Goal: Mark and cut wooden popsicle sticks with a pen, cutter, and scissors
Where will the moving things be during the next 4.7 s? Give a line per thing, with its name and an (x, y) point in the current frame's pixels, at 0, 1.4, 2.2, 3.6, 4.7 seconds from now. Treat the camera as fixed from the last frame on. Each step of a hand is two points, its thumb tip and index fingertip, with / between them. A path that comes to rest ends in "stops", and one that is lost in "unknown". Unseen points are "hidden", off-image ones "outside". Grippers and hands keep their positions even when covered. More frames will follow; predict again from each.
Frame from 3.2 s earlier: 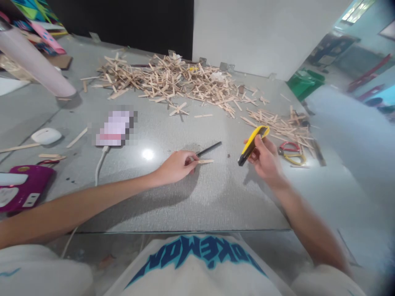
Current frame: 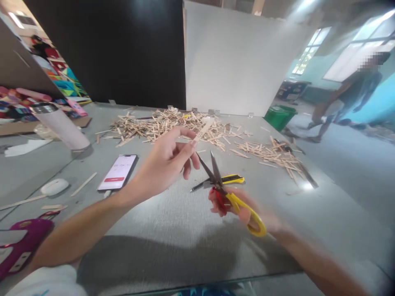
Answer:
wooden popsicle stick: (201, 133) (226, 173) (229, 186) (226, 187) (225, 186)
left hand: (201, 141)/(196, 142) (222, 178)/(214, 196) (226, 193)/(222, 210) (221, 192)/(213, 209) (222, 190)/(217, 211)

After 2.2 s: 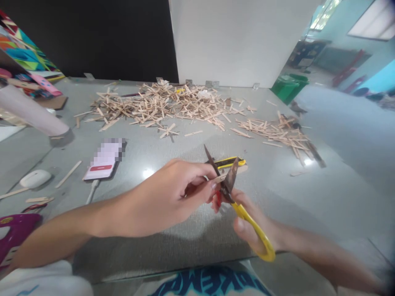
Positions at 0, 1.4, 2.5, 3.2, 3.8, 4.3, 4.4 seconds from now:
left hand: (223, 185)/(218, 204) (217, 182)/(208, 202) (218, 180)/(213, 204) (219, 180)/(208, 198) (220, 180)/(213, 200) (222, 172)/(219, 196) (221, 174)/(221, 197)
right hand: (231, 228)/(213, 203) (214, 201)/(219, 213) (221, 204)/(215, 211) (214, 201)/(219, 213) (215, 202)/(220, 213) (225, 207)/(211, 204) (225, 207)/(210, 203)

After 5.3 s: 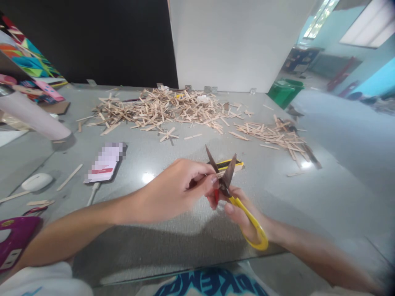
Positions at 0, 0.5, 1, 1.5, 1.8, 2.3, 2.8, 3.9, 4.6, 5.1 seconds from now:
scissors with red and yellow handles: (228, 194) (228, 194) (229, 194) (228, 194) (229, 193) (225, 186) (229, 189) stops
wooden popsicle stick: (222, 174) (221, 174) (221, 176) (220, 175) (220, 174) (204, 130) (208, 137) (220, 146) stops
left hand: (220, 178)/(216, 200) (220, 180)/(217, 202) (218, 180)/(209, 200) (217, 180)/(205, 198) (218, 180)/(208, 198) (199, 140)/(199, 160) (201, 144)/(194, 170) (206, 150)/(209, 179) (207, 153)/(211, 177) (205, 155)/(205, 180)
right hand: (222, 208)/(209, 200) (217, 201)/(216, 206) (215, 200)/(218, 210) (216, 198)/(218, 210) (215, 197)/(221, 212) (220, 194)/(212, 204) (217, 197)/(230, 210) (219, 195)/(237, 205) (219, 194)/(234, 203) (220, 194)/(235, 203)

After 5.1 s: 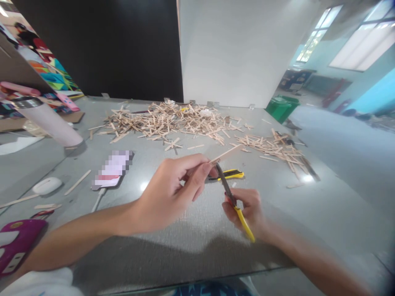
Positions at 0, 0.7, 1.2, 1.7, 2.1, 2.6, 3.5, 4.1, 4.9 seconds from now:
scissors with red and yellow handles: (232, 200) (232, 200) (232, 200) (231, 199) (233, 201) (234, 199) (227, 193) (231, 198) (230, 197)
wooden popsicle stick: (223, 155) (222, 155) (222, 155) (221, 155) (219, 155) (227, 157) (214, 140) (212, 148) (214, 152)
left hand: (211, 163)/(210, 186) (211, 164)/(201, 191) (211, 164)/(202, 191) (212, 163)/(206, 188) (213, 164)/(208, 187) (221, 163)/(216, 191) (209, 148)/(210, 166) (208, 153)/(201, 163) (210, 157)/(202, 178)
right hand: (222, 202)/(236, 212) (222, 205)/(235, 213) (221, 201)/(235, 211) (221, 201)/(235, 211) (223, 201)/(239, 212) (225, 196)/(241, 211) (216, 207)/(226, 213) (218, 205)/(230, 213) (219, 202)/(237, 211)

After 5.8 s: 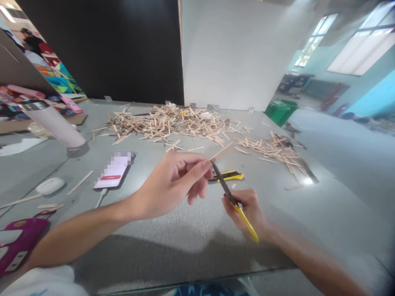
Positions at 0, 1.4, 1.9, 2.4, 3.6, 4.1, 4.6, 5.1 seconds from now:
scissors with red and yellow handles: (232, 200) (230, 197) (230, 197) (230, 197) (233, 201) (235, 206) (230, 188) (236, 182)
wooden popsicle stick: (217, 155) (215, 151) (214, 152) (213, 153) (221, 160) (226, 158) (213, 147) (199, 153)
left hand: (217, 160)/(209, 184) (208, 159)/(205, 180) (207, 160)/(202, 183) (207, 161)/(202, 183) (217, 166)/(208, 190) (222, 166)/(207, 193) (206, 152)/(208, 160) (197, 156)/(199, 158)
right hand: (220, 200)/(240, 211) (218, 201)/(234, 211) (220, 202)/(237, 211) (221, 202)/(238, 211) (222, 202)/(241, 213) (220, 207)/(242, 218) (222, 194)/(225, 210) (223, 190)/(232, 204)

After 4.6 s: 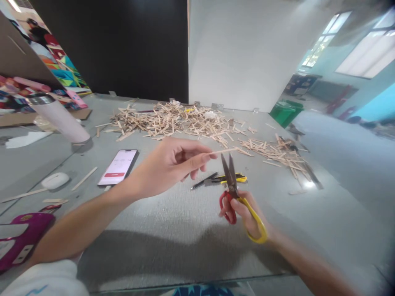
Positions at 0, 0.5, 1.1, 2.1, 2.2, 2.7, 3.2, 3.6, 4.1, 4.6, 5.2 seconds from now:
scissors with red and yellow handles: (235, 192) (241, 186) (236, 204) (237, 210) stops
wooden popsicle stick: (221, 152) (206, 157) (199, 153) (216, 163) stops
left hand: (214, 157)/(215, 164) (204, 159)/(206, 162) (207, 155)/(200, 157) (210, 172)/(219, 169) (210, 173)/(218, 170) (211, 175)/(218, 172) (210, 173)/(218, 171) (210, 174)/(219, 172) (212, 173)/(218, 177) (213, 171)/(218, 177) (210, 171)/(216, 178)
right hand: (227, 198)/(229, 214) (227, 194)/(236, 208) (224, 211)/(240, 220) (224, 216)/(244, 229) (224, 216)/(244, 230) (224, 215)/(246, 228) (224, 217)/(243, 225) (224, 215)/(243, 226) (224, 212)/(243, 225) (223, 214)/(242, 224) (223, 210)/(242, 223)

